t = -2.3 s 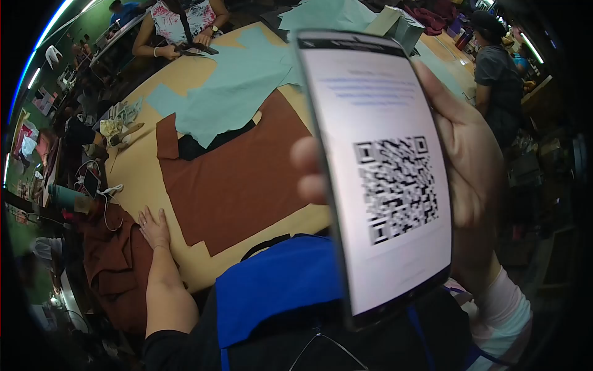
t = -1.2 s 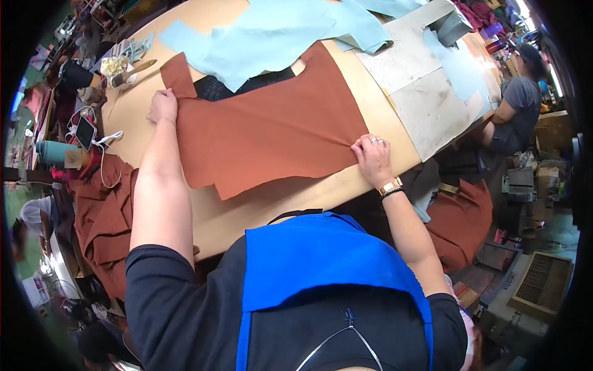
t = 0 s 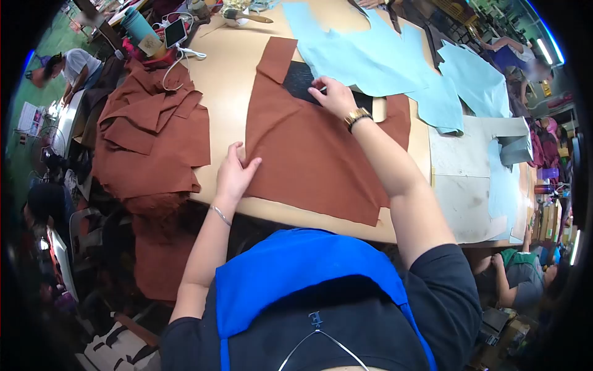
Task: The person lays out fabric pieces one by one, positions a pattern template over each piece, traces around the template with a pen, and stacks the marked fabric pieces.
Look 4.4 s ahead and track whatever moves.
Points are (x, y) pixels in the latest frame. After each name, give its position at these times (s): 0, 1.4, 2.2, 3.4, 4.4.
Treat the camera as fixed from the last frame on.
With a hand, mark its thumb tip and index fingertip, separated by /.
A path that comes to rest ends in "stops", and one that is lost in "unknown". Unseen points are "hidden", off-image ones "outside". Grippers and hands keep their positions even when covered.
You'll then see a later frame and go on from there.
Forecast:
rust-brown fabric piece: (313, 156) (301, 216) stops
light blue fabric sheet: (366, 58) (363, 52) (388, 63) stops
left hand: (258, 161)/(240, 143) (253, 179)/(251, 156) (283, 89)/(281, 71) (281, 79)/(280, 66) (278, 185)/(274, 144)
right hand: (311, 90)/(317, 86) (324, 84)/(332, 69) (286, 175)/(294, 144) (281, 182)/(286, 177) (447, 215)/(465, 221)

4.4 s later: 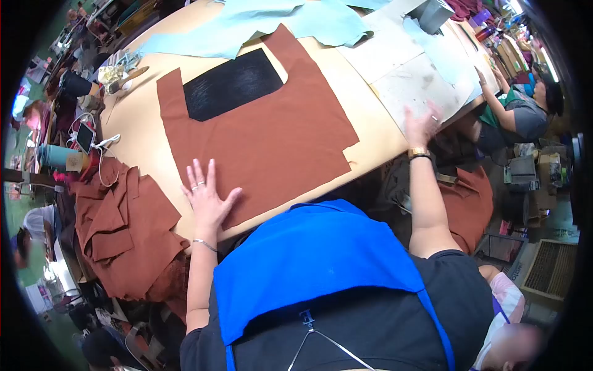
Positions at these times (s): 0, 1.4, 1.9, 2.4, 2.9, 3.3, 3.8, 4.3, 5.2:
off-white pattern template: (403, 70) (270, 100) (265, 145) (264, 142) (262, 142) (262, 141) (262, 137) (268, 129) (257, 132)
left hand: (242, 192)/(213, 162) (185, 162)/(181, 149) (201, 202)/(191, 194) (200, 198)/(185, 188) (199, 198)/(186, 187) (192, 200)/(186, 189) (195, 201)/(186, 190) (201, 254)/(198, 252) (119, 293)/(118, 283)
right hand: (407, 109)/(428, 102) (374, 57)/(367, 35) (331, 125)/(338, 101) (331, 127)/(339, 102) (339, 124)/(339, 106) (342, 117)/(341, 104) (342, 116)/(340, 104) (334, 110)/(335, 99) (184, 251)/(178, 252)

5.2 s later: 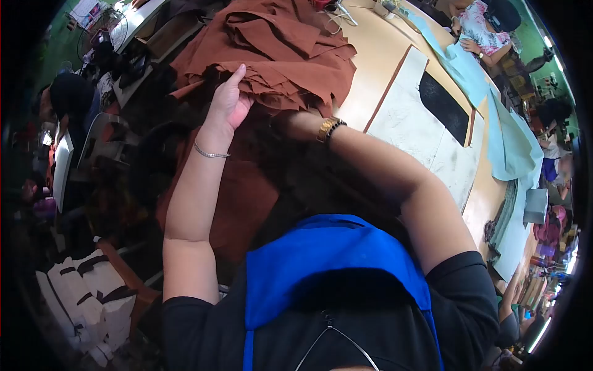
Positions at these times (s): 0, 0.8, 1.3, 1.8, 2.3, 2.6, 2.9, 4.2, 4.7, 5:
blue ballpoint pen: hidden hidden hidden (348, 146) (413, 147) hidden hidden (374, 111) hidden hidden
green padded stool: hidden hidden hidden hidden (300, 336) (291, 338) (311, 341) (369, 290) (357, 293) (364, 287)
left hand: (244, 66)/(250, 62) (260, 117)/(256, 115) (272, 109)/(283, 97) (333, 122)/(338, 114) (440, 141)/(437, 141) (443, 164)/(442, 164) (438, 169)/(437, 168) (405, 123)/(406, 121) stops
right hand: (292, 131)/(284, 124) (241, 77)/(236, 73) (272, 120)/(269, 107) (408, 263)/(407, 260) (315, 313)/(320, 314) (290, 308)/(301, 311) (330, 324)/(341, 326) (343, 264)/(352, 258) (364, 291)/(366, 307) (368, 287)/(371, 296)

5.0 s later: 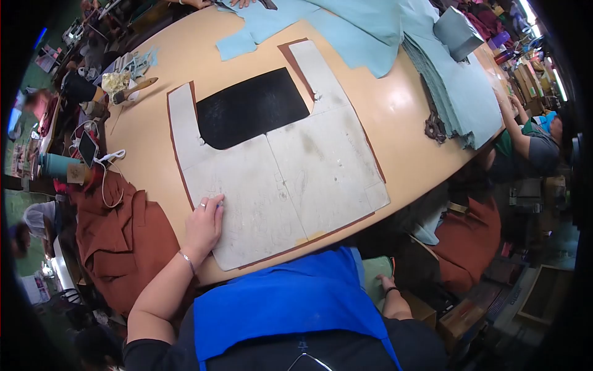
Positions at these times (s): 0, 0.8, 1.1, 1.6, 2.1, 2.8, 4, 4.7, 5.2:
blue ballpoint pen: hidden (195, 237) (241, 229) (364, 214) (398, 169) (390, 176) (291, 125) (251, 122) (220, 126)
left hand: (220, 208)/(220, 197) (220, 210)/(219, 201) (248, 231)/(249, 214) (373, 196)/(370, 177) (260, 156)/(249, 138) (226, 170)/(211, 152) (265, 175)/(248, 148) (249, 189)/(219, 160) (242, 185)/(215, 160)
right hand: (376, 276)/(389, 273) (371, 262)/(374, 254) (384, 258)/(384, 252) (357, 241)/(350, 236) (385, 161)/(385, 151) (377, 174)/(382, 162) (273, 134)/(277, 134) (232, 133)/(234, 131) (206, 142)/(210, 139)

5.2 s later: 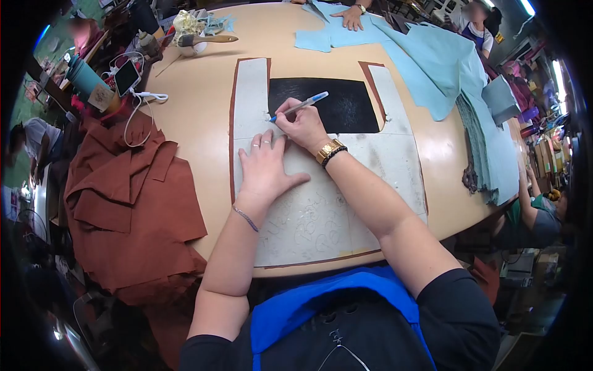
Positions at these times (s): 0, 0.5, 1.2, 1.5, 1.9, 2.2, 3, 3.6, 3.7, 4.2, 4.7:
off-white pattern template: (329, 185) (329, 185) (329, 185) (329, 185) (329, 185) (329, 185) (339, 187) (355, 181) (365, 187) (362, 193) (375, 162)
blue ballpoint pen: (299, 107) (301, 105) (411, 120) (411, 120) (413, 114) (322, 98) (300, 109) (415, 180) (425, 193) (439, 188) (469, 206)
left hand: (302, 175)/(280, 139) (289, 155)/(282, 140) (285, 149)/(281, 138) (285, 149)/(281, 137) (272, 136)/(249, 118) (266, 134)/(237, 110) (221, 131)/(243, 146) (236, 120)/(218, 111) (250, 134)/(224, 114) (270, 207)/(242, 175) (265, 197)/(233, 174)
right hand: (278, 116)/(281, 116) (285, 114)/(287, 114) (396, 119)/(396, 121) (396, 119)/(396, 121) (392, 107)/(391, 107) (299, 99)/(299, 101) (281, 117)/(282, 117) (410, 173)/(411, 170) (417, 187)/(420, 182) (434, 180)/(428, 171) (459, 184)/(459, 170)

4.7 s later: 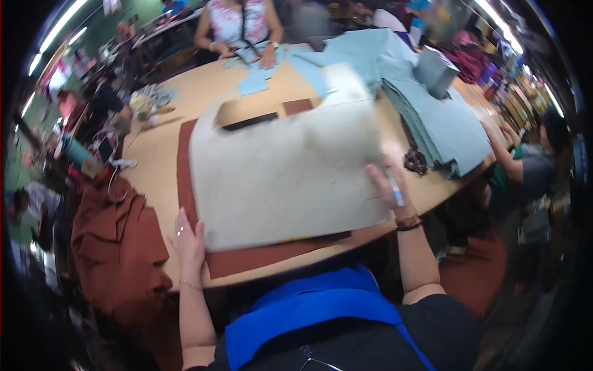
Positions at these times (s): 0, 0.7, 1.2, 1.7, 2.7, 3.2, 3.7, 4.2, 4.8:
rust-brown fabric piece: (259, 255) (184, 252) (166, 352) (161, 354) stops
off-white pattern template: (289, 176) (379, 119) stops
blue ballpoint pen: (394, 185) (327, 175) (324, 181) (325, 181) (330, 175) (328, 175) (309, 184) (284, 215) (328, 179)
rust-brown fabric piece: (109, 227) (109, 227) (109, 227) (109, 227) (173, 190) (208, 180) (235, 191) (217, 208) (251, 207)
left hand: (203, 223)/(180, 210) (137, 245)/(135, 241) outside (132, 309)/(114, 305) (264, 212)/(257, 186) (183, 208)/(168, 195) (182, 202)/(188, 192) (218, 231)/(202, 213) (240, 241)/(218, 215)
right hand: (369, 168)/(369, 155) (316, 175)/(320, 153) (311, 185)/(310, 167) (312, 186)/(312, 167) (315, 177)/(322, 158) (312, 182)/(319, 158) (297, 179)/(300, 171) (271, 226)/(274, 208) (313, 183)/(314, 168)

